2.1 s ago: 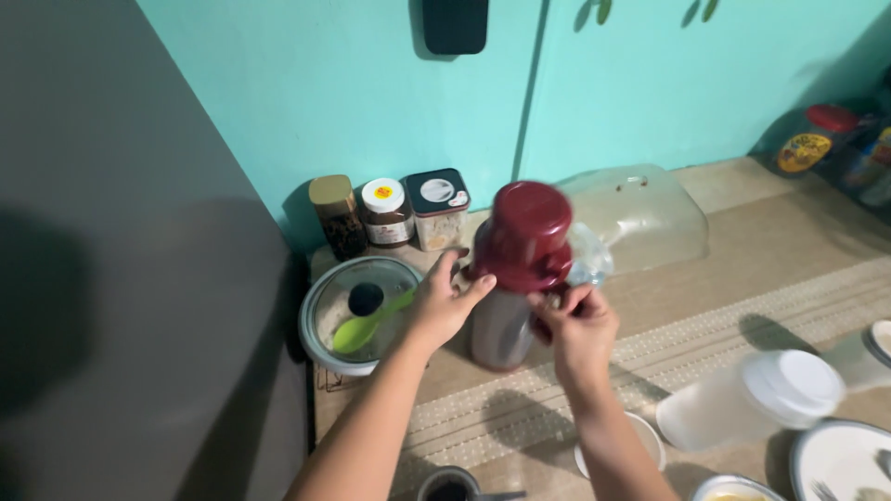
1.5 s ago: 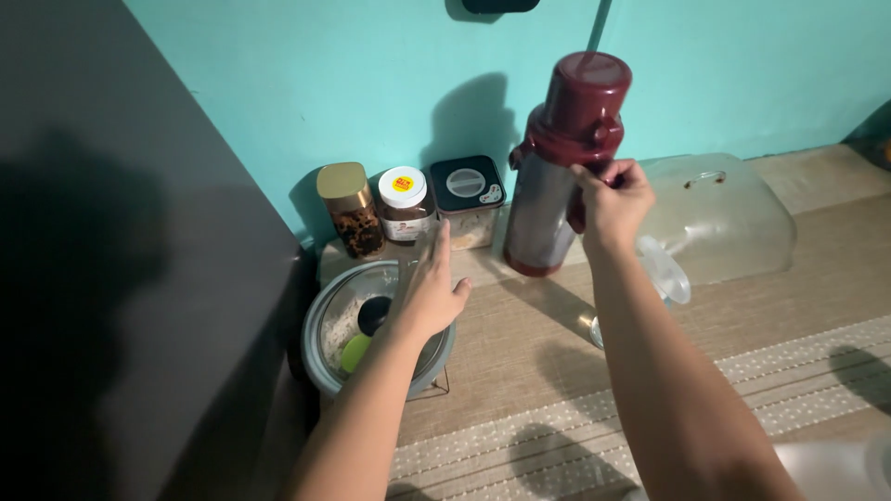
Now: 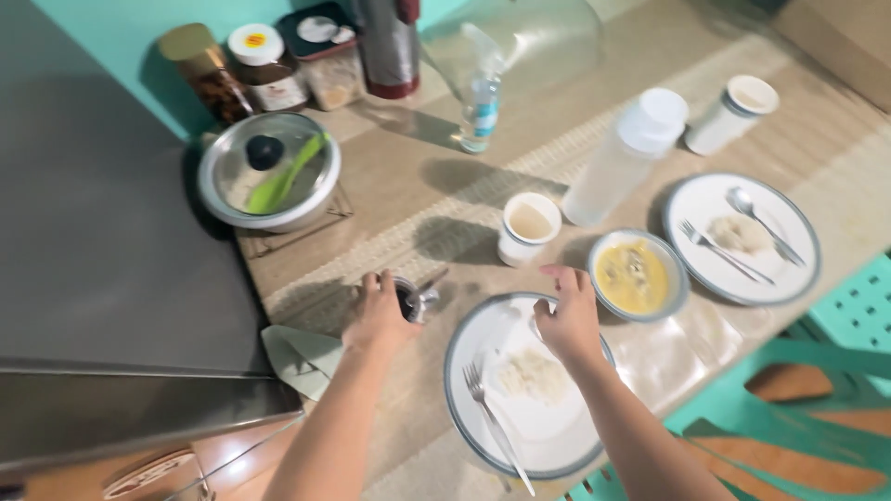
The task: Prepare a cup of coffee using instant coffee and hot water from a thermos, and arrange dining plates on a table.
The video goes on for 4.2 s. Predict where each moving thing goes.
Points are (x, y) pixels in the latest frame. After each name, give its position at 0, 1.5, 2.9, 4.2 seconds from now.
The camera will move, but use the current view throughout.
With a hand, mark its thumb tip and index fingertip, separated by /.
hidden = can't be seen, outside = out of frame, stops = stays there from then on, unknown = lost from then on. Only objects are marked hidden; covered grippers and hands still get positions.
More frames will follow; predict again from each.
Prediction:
white coffee mug: (404, 301) (433, 283) stops
turquoise plastic chair: (852, 327) (852, 327) (852, 327) (833, 413)
metal tablespoon: hidden (567, 353) (592, 351) (574, 353)
left hand: (420, 333)/(387, 270) (464, 388)/(450, 374) (526, 443)/(492, 430) unknown
right hand: (544, 302)/(548, 269) (591, 388)/(597, 382) (627, 391)/(611, 363) (833, 498)/(815, 477)

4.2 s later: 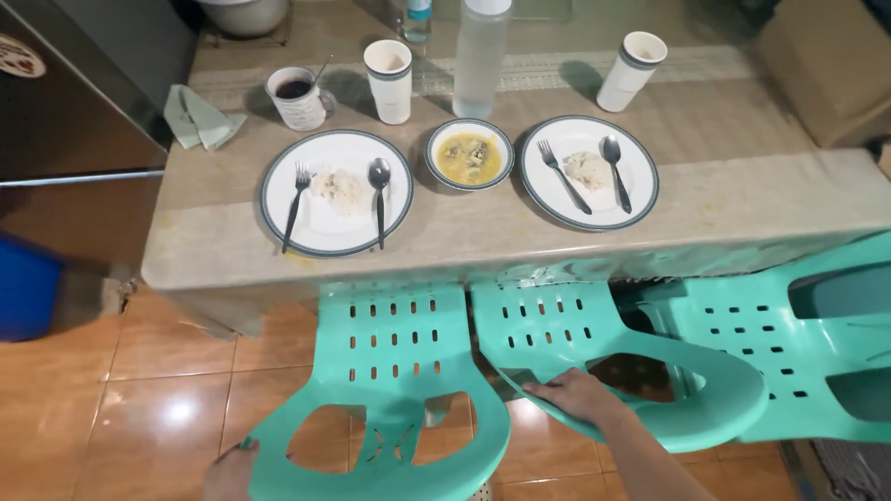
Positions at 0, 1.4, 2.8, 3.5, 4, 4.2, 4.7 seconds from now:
metal teaspoon: (320, 72) (320, 72) (320, 72) (320, 72) (320, 72) (320, 72) (293, 66)
white cup with blue band: (631, 71) (631, 71) (595, 84) stops
turquoise plastic chair: (606, 369) (572, 346) stops
right hand: (526, 388)/(541, 392) (640, 263)/(638, 255) (596, 82)/(621, 43) (489, 88)/(521, 47) (360, 101)/(367, 113) (319, 105)/(335, 94) (295, 48)/(294, 51)

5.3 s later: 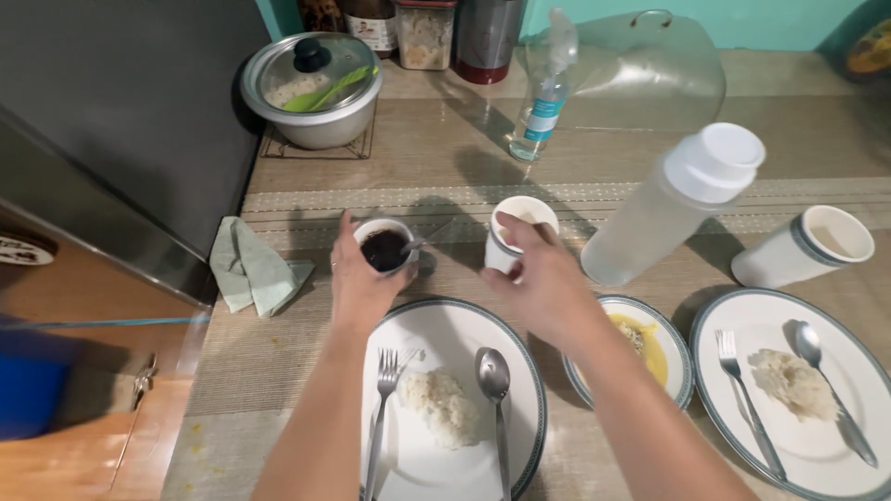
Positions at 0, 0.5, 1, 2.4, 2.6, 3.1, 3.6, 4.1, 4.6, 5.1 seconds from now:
white coffee mug: (384, 252) (489, 300) (846, 360) (876, 289) stops
metal teaspoon: (415, 244) (576, 301) outside outside outside stops
left hand: (414, 272)/(344, 211) (531, 345)/(467, 221) outside (850, 271)/(809, 210) (788, 342)/(770, 345) (753, 435)/(745, 441) (635, 432)/(632, 440) (334, 434)/(319, 424) (359, 432)/(340, 414) (613, 411)/(566, 377)
right hand: (487, 274)/(505, 214) (601, 389)/(586, 322) outside outside outside (890, 406)/(874, 394) (805, 409)/(774, 384) (553, 435)/(542, 435) (561, 417)/(551, 413) (695, 394)/(702, 378)

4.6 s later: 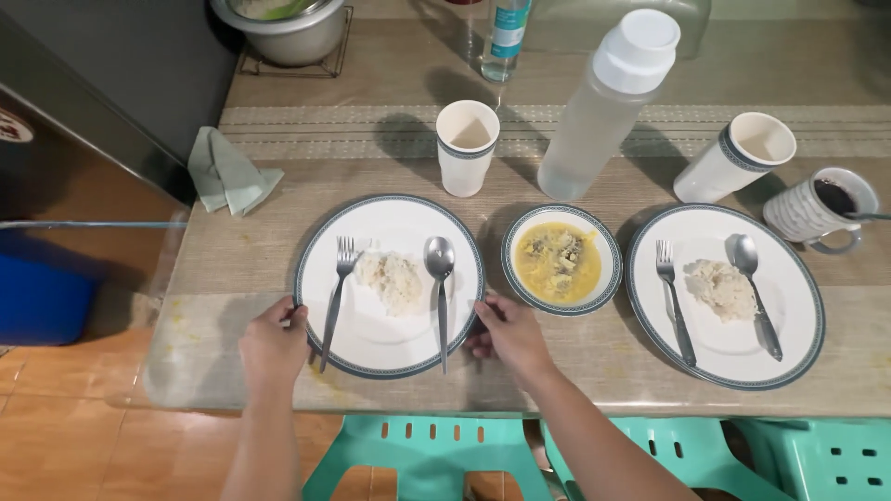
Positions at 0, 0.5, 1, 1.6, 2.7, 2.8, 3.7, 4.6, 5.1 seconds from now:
left hand: (302, 309)/(288, 296) (522, 296)/(490, 271) (530, 293)/(512, 270) (682, 325)/(662, 326) (693, 309)/(676, 298) (688, 308)/(673, 301) (651, 306)/(630, 300) (585, 315)/(576, 331) (525, 296)/(505, 283)
right hand: (481, 305)/(477, 305) (605, 288)/(619, 279) (608, 288)/(612, 276) (780, 307)/(785, 296) (815, 293)/(808, 275) (790, 261)/(810, 225) (775, 231)/(808, 195) (743, 305)/(735, 282) (629, 278)/(627, 251)

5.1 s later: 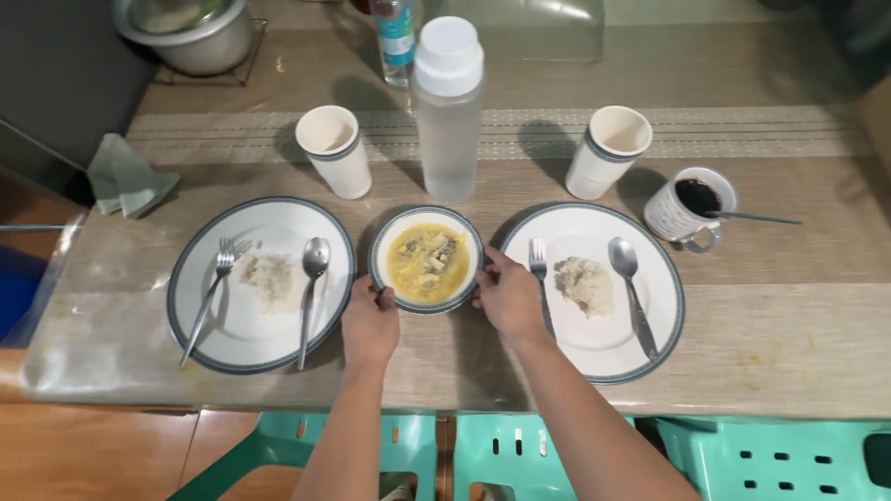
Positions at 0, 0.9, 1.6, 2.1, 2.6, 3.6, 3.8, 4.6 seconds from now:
left hand: (387, 292)/(374, 279) (369, 297)/(347, 279) (180, 322)/(174, 309) (182, 278)/(147, 253) (346, 175)/(268, 113) (353, 162)/(291, 110) (359, 161)/(279, 117) (529, 231)/(530, 214)
right hand: (479, 273)/(486, 247) (471, 285)/(482, 257) (329, 318)/(334, 317) (346, 303)/(360, 309) (415, 165)/(485, 109) (414, 168)/(470, 122) (460, 173)/(505, 125) (676, 304)/(689, 286)

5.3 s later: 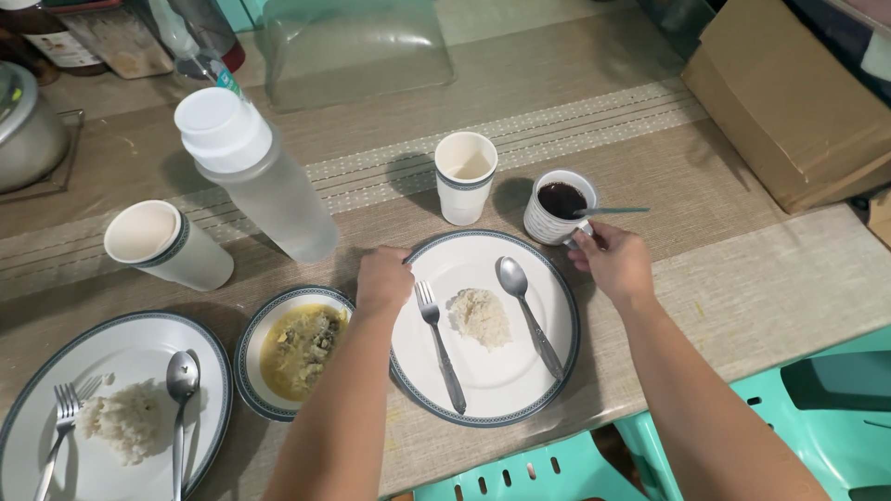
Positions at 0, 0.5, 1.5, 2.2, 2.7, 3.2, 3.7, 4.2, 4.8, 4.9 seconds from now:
white coffee mug: (560, 207) (560, 208) (562, 210) (593, 242) (603, 249) stops
metal teaspoon: (611, 210) (611, 210) (611, 210) (611, 210) (611, 210) (641, 233) (623, 227) (635, 223) (648, 220) (642, 216)
white cup with blue band: (465, 178) (465, 178) (494, 172) (501, 177) stops
left hand: (407, 267)/(409, 253) (407, 262)/(408, 247) (514, 192)/(465, 133) (523, 202)/(468, 134) (510, 222)/(455, 152) (500, 225)/(493, 183) (566, 271)/(558, 215) (563, 273)/(565, 211) (517, 287)/(538, 226) (502, 289)/(515, 227)
right hand: (580, 235)/(584, 226) (576, 235)/(583, 223) (580, 238)/(582, 237) (614, 278)/(612, 274) (634, 274)/(641, 274) (655, 226)/(652, 226) (648, 218)/(645, 215) (651, 217)/(652, 216) (658, 218)/(658, 216) (655, 219)/(659, 212)

